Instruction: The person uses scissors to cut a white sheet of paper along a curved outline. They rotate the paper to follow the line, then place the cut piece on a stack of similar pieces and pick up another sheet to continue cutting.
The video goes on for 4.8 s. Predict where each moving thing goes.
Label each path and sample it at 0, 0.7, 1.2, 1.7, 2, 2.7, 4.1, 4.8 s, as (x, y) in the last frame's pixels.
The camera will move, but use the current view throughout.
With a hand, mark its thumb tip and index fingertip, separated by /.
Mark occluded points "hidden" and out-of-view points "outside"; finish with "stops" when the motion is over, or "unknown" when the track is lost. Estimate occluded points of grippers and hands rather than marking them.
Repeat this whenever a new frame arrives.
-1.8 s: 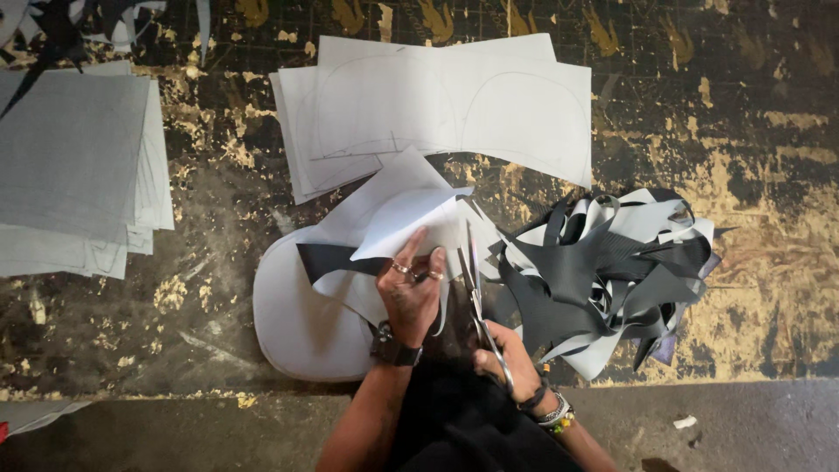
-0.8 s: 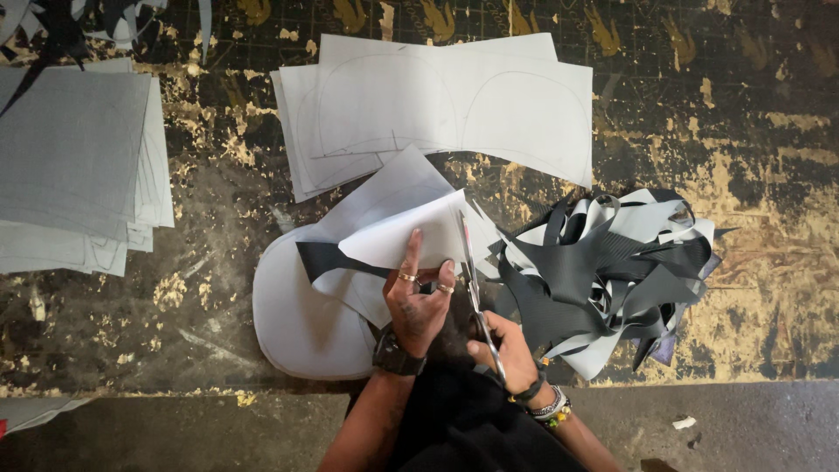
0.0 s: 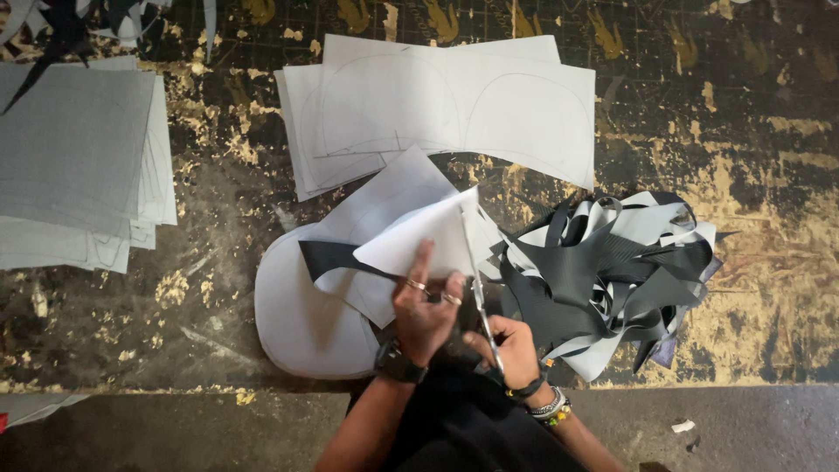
large metal scissors: (478, 296) (479, 320) (506, 346) (500, 332) (495, 327) (487, 319) (475, 297) (471, 287)
curved white cut-out piece: (419, 239) (443, 258) (466, 291) (419, 249) (416, 247) (416, 251) (438, 274) (437, 277)
left hand: (459, 272)/(425, 235) (384, 234)/(402, 216) (411, 242)/(463, 245) (420, 256)/(415, 244) (424, 263)/(412, 246) (426, 263)/(415, 244) (450, 282)/(437, 263) (448, 285)/(439, 262)
right hand: (467, 337)/(478, 346) (491, 369)/(494, 365) (509, 372)/(501, 375) (502, 364)/(496, 357) (501, 371)/(508, 365) (493, 368)/(510, 366) (475, 350)/(475, 346) (479, 348)/(472, 346)

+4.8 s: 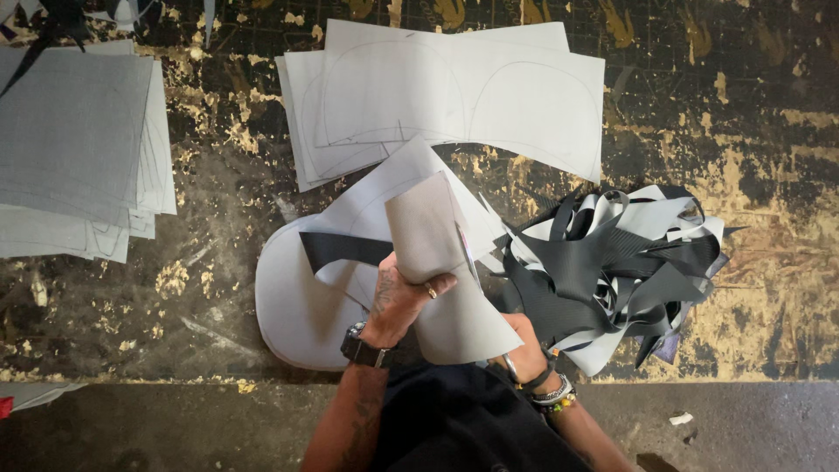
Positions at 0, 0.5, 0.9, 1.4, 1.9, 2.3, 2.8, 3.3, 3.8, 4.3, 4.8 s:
large metal scissors: (476, 281) (473, 269) (469, 261) (475, 255) (490, 255) (487, 264) (500, 266) (504, 269) (509, 272) (514, 275) (516, 277)
curved white cut-out piece: (443, 271) (443, 275) (443, 278) (455, 290) (466, 301) (451, 307) (295, 305) (462, 331) (325, 291) (313, 291) (301, 297)
white sheet with black backing: (378, 203) (378, 203) (378, 203) (378, 203) (378, 203) (378, 203) (378, 203) (452, 230) stops
left hand: (454, 280)/(445, 256) (457, 280)/(448, 258) (457, 283)/(448, 259) (469, 293)/(462, 268) (478, 304)/(468, 285) (462, 312)/(453, 291) (315, 304)/(292, 277) (439, 329)/(433, 296) (336, 287)/(278, 241) (331, 289)/(234, 233) (391, 304)/(326, 235)
right hand: (482, 343)/(475, 340) (475, 344)/(476, 346) (472, 338)/(472, 335) (475, 332)/(471, 326) (473, 323)/(469, 320) (467, 329)/(469, 325) (478, 309)/(482, 317) (488, 308)/(496, 320) (486, 306)/(495, 321) (490, 306)/(497, 320) (494, 308)/(500, 323)

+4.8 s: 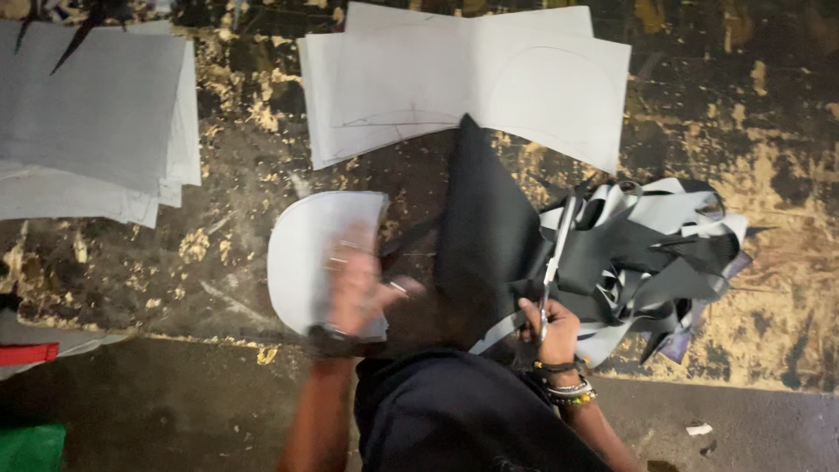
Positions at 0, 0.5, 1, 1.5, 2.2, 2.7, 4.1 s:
large metal scissors: (551, 273) (495, 324) (534, 284) (528, 297) (545, 292) (535, 311) (532, 300)
white sheet with black backing: (482, 216) (493, 214) (420, 204) (457, 221) (442, 226) (460, 233) (473, 227)
left hand: (418, 288)/(361, 216) (465, 272)/(463, 246) (397, 256)/(400, 256) (428, 265)/(426, 244) (464, 241)/(455, 231) (491, 271)/(492, 269) (510, 273)/(516, 259)
right hand: (524, 303)/(529, 319) (501, 352)/(501, 343) (537, 331)/(540, 328) (535, 350)/(543, 353) (541, 339)/(543, 338) (549, 357)/(531, 349) (532, 348)/(542, 354)

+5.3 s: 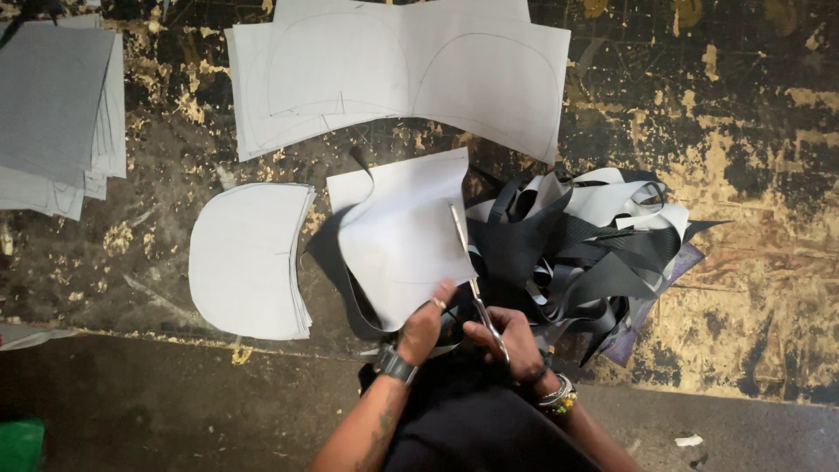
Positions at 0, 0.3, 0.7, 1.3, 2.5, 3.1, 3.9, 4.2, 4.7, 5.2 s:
large metal scissors: (473, 283) (473, 300) (469, 353) (492, 307) (463, 308) (458, 294) (443, 272) (441, 269) (441, 266) (443, 244)
white sheet with black backing: (404, 236) (402, 225) (399, 267) (386, 229) (352, 228) (366, 239) (371, 239) (371, 238) (374, 236) (387, 233)
left hand: (454, 285)/(455, 280) (430, 369)/(438, 340) (381, 236)/(414, 230) (363, 265)/(361, 238) (329, 247)/(318, 230) (349, 256)/(341, 240) (362, 262)/(351, 241) (364, 264)/(357, 248) (368, 263)/(364, 251) (382, 270)/(380, 257)
right hand: (465, 325)/(474, 336) (478, 346)/(490, 345) (478, 387)/(458, 348) (494, 337)/(483, 334) (468, 358)/(480, 346) (459, 351)/(453, 339) (440, 335)/(433, 317) (437, 332)/(430, 315) (424, 326)/(426, 320) (430, 307)/(427, 293)

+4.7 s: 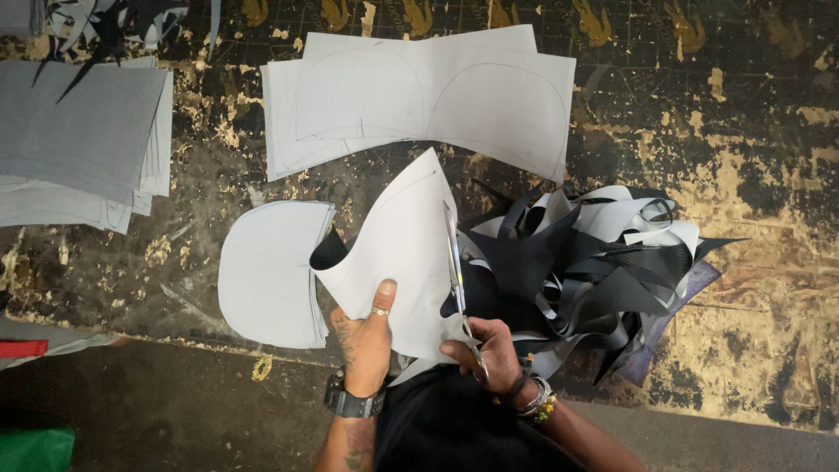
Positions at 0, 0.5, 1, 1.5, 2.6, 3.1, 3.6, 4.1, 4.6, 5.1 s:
large metal scissors: (460, 291) (461, 269) (482, 244) (529, 218) (539, 177) (520, 224) (472, 238) (426, 282) (425, 268) (426, 267)
white sheet with black backing: (396, 260) (408, 256) (407, 268) (435, 236) (403, 242) (430, 182) (353, 205) (355, 195) (354, 203) (354, 217)
left hand: (389, 284)/(387, 274) (401, 290)/(401, 279) (400, 289)/(400, 283) (411, 242)/(389, 212) (470, 308)/(430, 249) (407, 257)/(370, 214) (372, 222)/(339, 194) (382, 223)/(338, 194) (384, 226)/(342, 199) (376, 239)/(331, 210)
right hand: (443, 349)/(445, 344) (447, 329)/(446, 317) (467, 302)/(463, 302) (500, 278)/(501, 274) (481, 231)/(490, 232) (471, 218)/(481, 223) (458, 305)/(461, 296) (415, 337)/(422, 311) (416, 321)/(432, 319) (417, 322)/(426, 316)

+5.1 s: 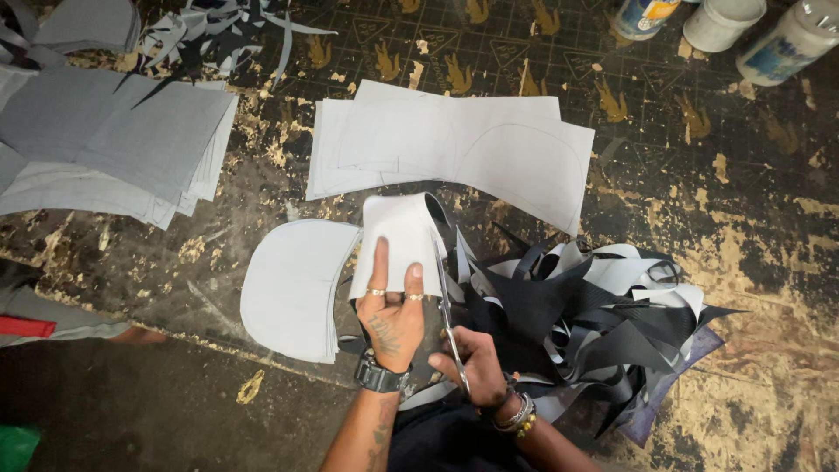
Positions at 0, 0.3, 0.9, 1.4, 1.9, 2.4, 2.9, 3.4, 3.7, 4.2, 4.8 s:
large metal scissors: (446, 308) (443, 326) (454, 299) (462, 299) (468, 300) (468, 303) (472, 310) (474, 307) (471, 306) (472, 304) (470, 328)
white sheet with black backing: (399, 246) (387, 221) (412, 241) (405, 257) (411, 245) (407, 259) (405, 266) (405, 265) (401, 267) (407, 275) (399, 279)
left hand: (414, 268)/(380, 237) (407, 269)/(358, 237) (426, 295)/(391, 258) (405, 288)/(378, 254) (403, 296)/(364, 250) (387, 315)/(368, 254) (369, 297)/(363, 261) (374, 306)/(360, 244) (373, 309)/(358, 248) (371, 321)/(372, 257) (376, 291)/(364, 254)
right hand: (432, 359)/(439, 356) (434, 383)/(433, 363) (439, 352)/(443, 348) (446, 354)/(456, 353) (452, 350)/(461, 349) (456, 357)/(467, 358) (464, 364)/(483, 371) (467, 368)/(476, 360) (457, 360)/(470, 359) (460, 360)/(474, 362) (456, 375)/(469, 377)

